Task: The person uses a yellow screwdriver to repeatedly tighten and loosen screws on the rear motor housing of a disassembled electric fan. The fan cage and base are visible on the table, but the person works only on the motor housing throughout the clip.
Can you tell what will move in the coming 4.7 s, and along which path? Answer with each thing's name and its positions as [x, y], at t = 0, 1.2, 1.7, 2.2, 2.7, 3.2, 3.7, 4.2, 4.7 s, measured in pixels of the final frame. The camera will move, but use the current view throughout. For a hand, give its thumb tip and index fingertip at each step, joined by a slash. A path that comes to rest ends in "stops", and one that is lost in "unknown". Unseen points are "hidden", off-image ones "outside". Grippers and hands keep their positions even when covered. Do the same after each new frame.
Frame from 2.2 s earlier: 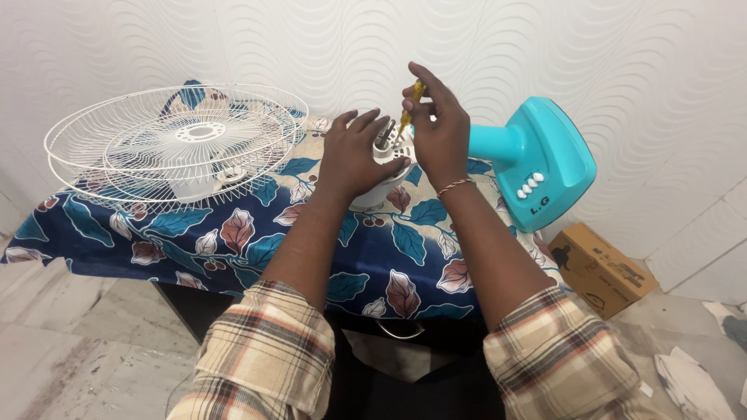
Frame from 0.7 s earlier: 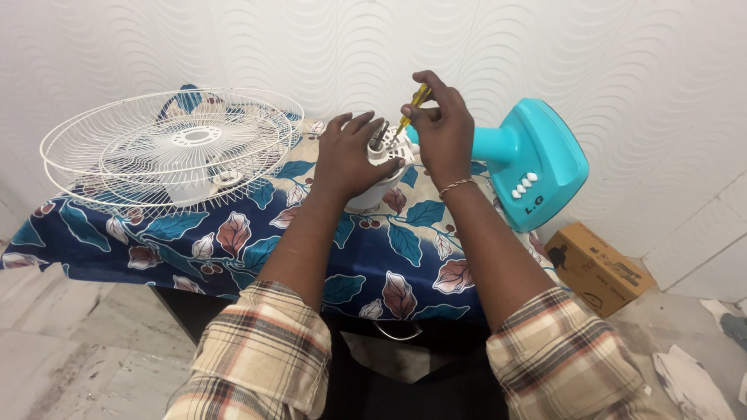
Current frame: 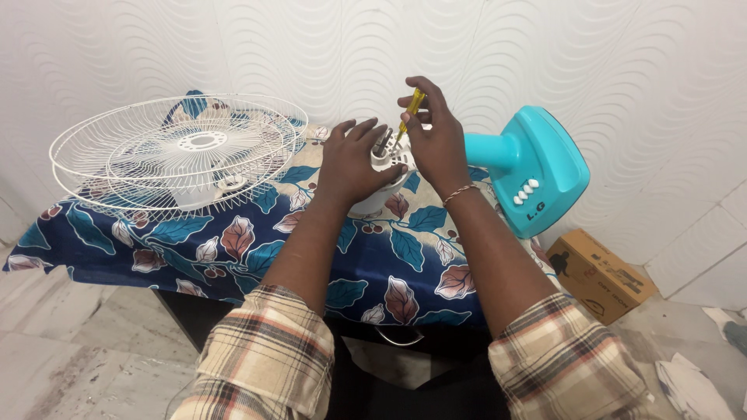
right hand: [405, 115]/[411, 81] [401, 115]/[412, 77] [401, 111]/[403, 78] [395, 114]/[412, 68] [402, 112]/[394, 75] [398, 118]/[397, 76] [384, 120]/[394, 86] [406, 114]/[400, 86] [393, 112]/[402, 95]

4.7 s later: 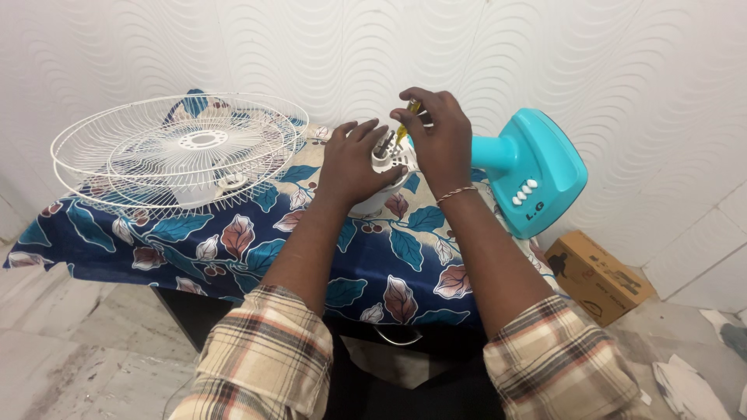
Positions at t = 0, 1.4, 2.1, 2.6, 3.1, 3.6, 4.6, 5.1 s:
right hand: [394, 112]/[403, 95] [412, 116]/[422, 78] [417, 123]/[426, 83] [426, 114]/[440, 76] [415, 116]/[425, 73] [406, 118]/[412, 74] [407, 115]/[406, 81] [407, 120]/[408, 94]

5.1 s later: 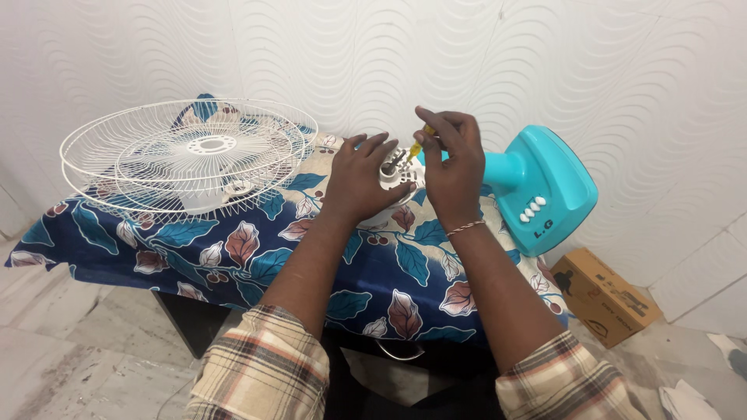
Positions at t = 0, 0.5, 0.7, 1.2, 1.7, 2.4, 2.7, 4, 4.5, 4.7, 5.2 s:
yellow screwdriver: [418, 144] [415, 141] [421, 142] [418, 145] [418, 145] [427, 149] [433, 146] [438, 152] [453, 149] [419, 169] [409, 167]
right hand: [417, 136]/[419, 110] [417, 131]/[421, 107] [429, 133]/[437, 101] [423, 140]/[430, 101] [411, 140]/[421, 120] [432, 139]/[439, 104] [436, 141]/[461, 103] [445, 139]/[456, 126] [440, 143]/[438, 142] [404, 168]/[408, 163] [403, 176]/[407, 163]

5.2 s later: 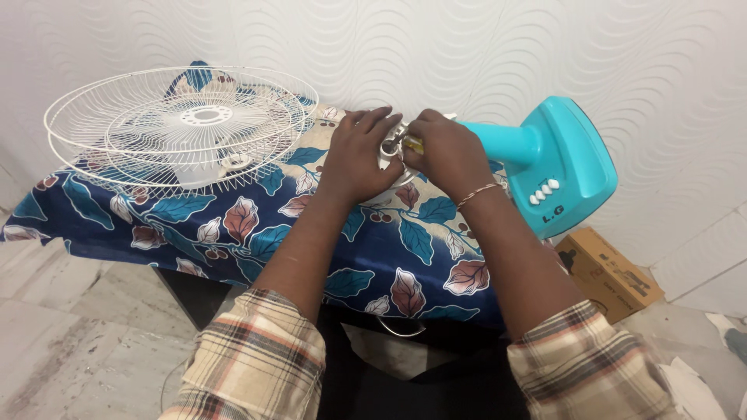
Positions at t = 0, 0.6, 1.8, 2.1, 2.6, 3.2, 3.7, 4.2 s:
yellow screwdriver: [412, 144] [405, 143] [440, 123] [443, 122] [439, 114] [437, 131] [448, 132] [465, 143]
left hand: [398, 159]/[398, 115] [398, 160]/[398, 116] [396, 163]/[395, 116] [398, 164]/[396, 117] [400, 166]/[396, 117] [401, 163]/[399, 117] [407, 161]/[406, 140] [417, 153]/[411, 136]
right hand: [405, 153]/[410, 138] [402, 156]/[414, 138] [459, 103]/[454, 95] [465, 103]/[467, 82] [455, 93]/[471, 63] [458, 118]/[462, 102] [472, 122]/[478, 106] [452, 136]/[460, 123]

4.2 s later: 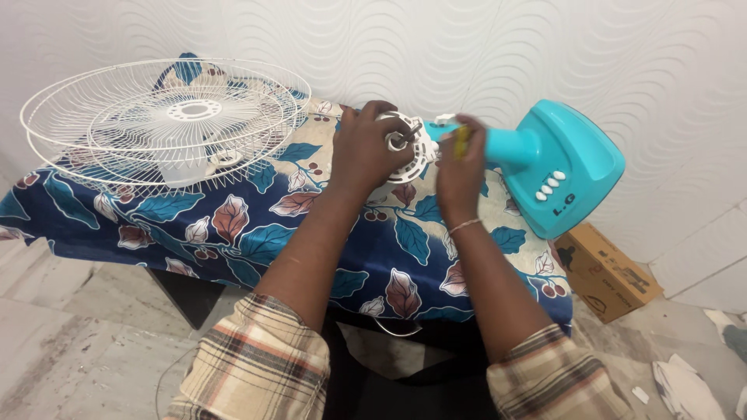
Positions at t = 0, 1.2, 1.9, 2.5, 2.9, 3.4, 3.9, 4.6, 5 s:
yellow screwdriver: [461, 140] [421, 183] [417, 179] stops
teal fan body with white motor housing: [495, 146] [482, 144] stops
left hand: [413, 150]/[407, 134] [413, 137]/[406, 123] [411, 146]/[409, 117] [411, 147]/[406, 122] [408, 141]/[406, 129] [434, 127]/[428, 123] [370, 70]/[362, 65] [298, 188]/[294, 189] [286, 175]/[281, 176]
right hand: [448, 134]/[456, 120] [395, 182]/[420, 148] [394, 185]/[419, 148] [393, 183]/[419, 147] [394, 182]/[420, 148] [390, 180]/[423, 149] [393, 185]/[416, 150] stops

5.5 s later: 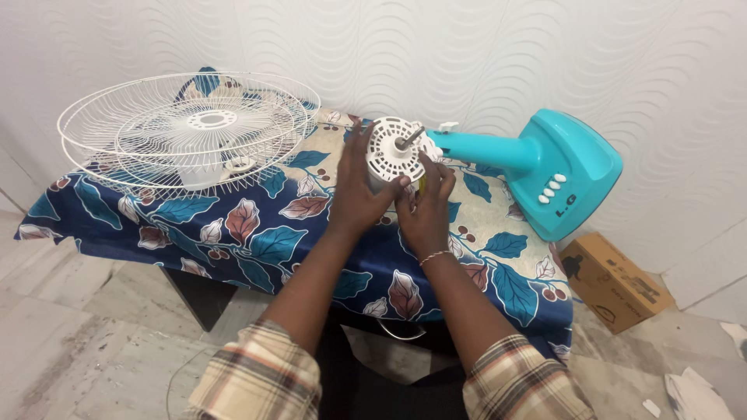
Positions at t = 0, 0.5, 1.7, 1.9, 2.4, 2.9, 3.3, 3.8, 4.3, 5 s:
yellow screwdriver: [421, 184] [425, 183] [400, 108] [397, 102] [402, 109] [401, 107] [394, 102] [387, 104] [389, 105] [394, 109]
left hand: [405, 180]/[370, 129] [398, 163]/[371, 131] [394, 165]/[369, 133] stops
right hand: [400, 186]/[424, 155] [421, 192]/[423, 156] [397, 99]/[423, 69] [392, 97]/[417, 65] [398, 102]/[425, 71] [395, 102]/[423, 72] [394, 101]/[405, 59] [373, 96]/[385, 70] [385, 92]/[389, 63] [380, 94]/[396, 77]

